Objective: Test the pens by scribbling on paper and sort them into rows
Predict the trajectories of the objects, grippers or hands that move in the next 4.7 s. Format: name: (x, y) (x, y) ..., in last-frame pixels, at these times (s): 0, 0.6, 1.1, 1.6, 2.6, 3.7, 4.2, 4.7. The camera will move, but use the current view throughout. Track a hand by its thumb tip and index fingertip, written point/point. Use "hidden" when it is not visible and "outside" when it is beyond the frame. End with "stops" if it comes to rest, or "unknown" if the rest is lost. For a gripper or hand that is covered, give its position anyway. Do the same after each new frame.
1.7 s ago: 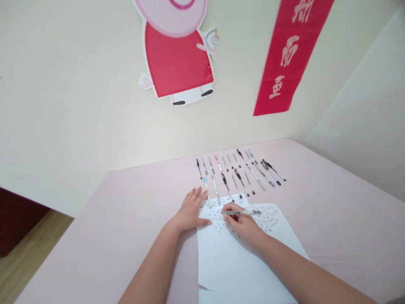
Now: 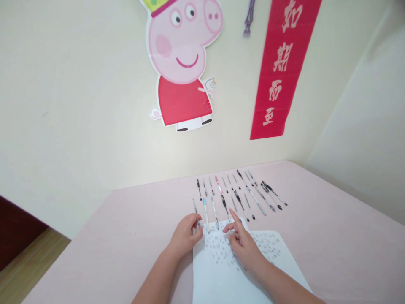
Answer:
gray gel pen: (196, 213) (195, 216) (196, 218) (204, 216) (204, 215) (138, 205) (133, 200) (131, 197)
left hand: (201, 229)/(204, 222) (197, 224)/(198, 220) (195, 220)/(196, 216) (204, 235)/(202, 218) (201, 217)/(199, 220) (134, 211)/(133, 214) (131, 207)/(127, 208) (127, 208)/(125, 208)
right hand: (229, 235)/(230, 210) (227, 239)/(219, 236) (227, 242)/(219, 242) stops

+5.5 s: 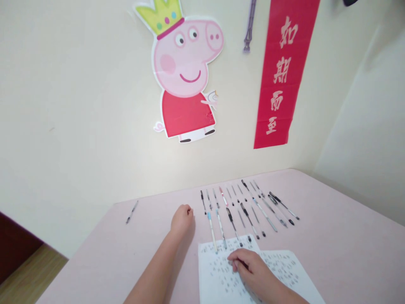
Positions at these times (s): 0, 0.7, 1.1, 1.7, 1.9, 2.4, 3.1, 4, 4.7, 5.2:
black-capped gel pen: (203, 202) (196, 201) (150, 206) (141, 208) stops
white pen with blue cap: (213, 231) (213, 231) (213, 231) (213, 231) (213, 231) (213, 231) (172, 211) (149, 203) (147, 209) (147, 209)
clear pen with gray grip: (209, 200) (209, 200) (209, 200) (209, 200) (209, 200) (209, 200) (209, 200) (209, 200) (208, 197) (175, 201)
left hand: (191, 210)/(191, 214) (193, 209)/(192, 210) (149, 214)/(147, 217) (137, 216)/(135, 218) (139, 214)/(135, 218) (202, 223)/(198, 228) (173, 220)/(171, 224) (160, 208)/(159, 208) (210, 205)/(208, 206) (176, 210)/(174, 211)

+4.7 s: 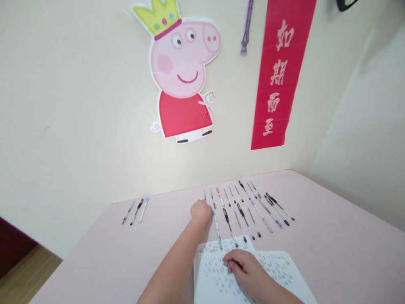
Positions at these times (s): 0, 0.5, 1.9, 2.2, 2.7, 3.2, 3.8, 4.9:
clear pen with gray grip: (205, 198) (172, 201) (149, 209) stops
white patterned pen: (217, 230) (217, 230) (217, 230) (219, 223) (160, 228) (111, 249) (112, 247) (115, 247)
left hand: (207, 206)/(204, 207) (173, 210)/(170, 212) (210, 224)/(205, 226) (219, 236)/(216, 238) (158, 238)/(157, 244) (102, 264)/(104, 272) (110, 255)/(105, 263) unknown

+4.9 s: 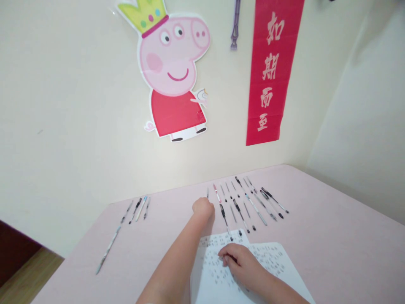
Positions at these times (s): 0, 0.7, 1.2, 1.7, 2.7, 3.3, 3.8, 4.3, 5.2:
gray-capped clear pen: hidden (122, 247) (119, 245) (117, 245) (108, 246) stops
black-capped gel pen: (226, 221) (226, 221) (226, 221) (226, 221) (212, 215) (130, 242) (128, 240) (126, 245) (127, 238)
right hand: (229, 258)/(219, 259) (228, 259)/(219, 261) (227, 258)/(218, 260) (227, 258)/(219, 260) (225, 264)/(223, 270) stops

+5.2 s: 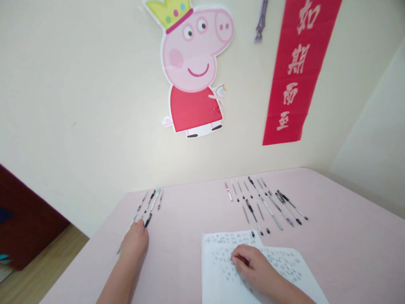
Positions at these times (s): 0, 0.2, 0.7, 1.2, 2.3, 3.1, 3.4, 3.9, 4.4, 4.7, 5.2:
pink and white pen: (228, 192) (228, 192) (228, 192) (228, 192) (217, 196) (157, 229) (155, 228) (154, 227) (153, 227) (160, 226) (160, 226)
left hand: (144, 228)/(145, 228) (143, 228)/(144, 230) (166, 217)/(170, 214) (224, 205)/(225, 208) (210, 201)/(211, 200) (149, 243)/(151, 245) (149, 240)/(151, 241) (146, 237)/(147, 242) (151, 235)/(152, 234) (200, 228)/(201, 228) (252, 220)/(246, 221)

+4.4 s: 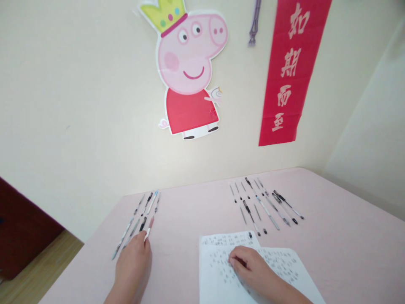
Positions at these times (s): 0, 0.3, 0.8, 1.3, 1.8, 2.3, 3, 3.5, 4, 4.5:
clear pen with black end: (245, 219) (245, 219) (243, 213) (214, 199) (166, 199) stops
clear pen with black end: (233, 192) (233, 192) (233, 192) (233, 192) (233, 192) (233, 192) (233, 192) (233, 191) (207, 204) (162, 234)
left hand: (147, 239)/(148, 238) (197, 230)/(198, 231) (249, 222)/(243, 223) (212, 208)/(209, 211) (165, 208)/(166, 206) (173, 201)/(171, 200) (233, 204)/(229, 204) (235, 200)/(232, 201) (204, 215)/(203, 220) (159, 246)/(158, 257)

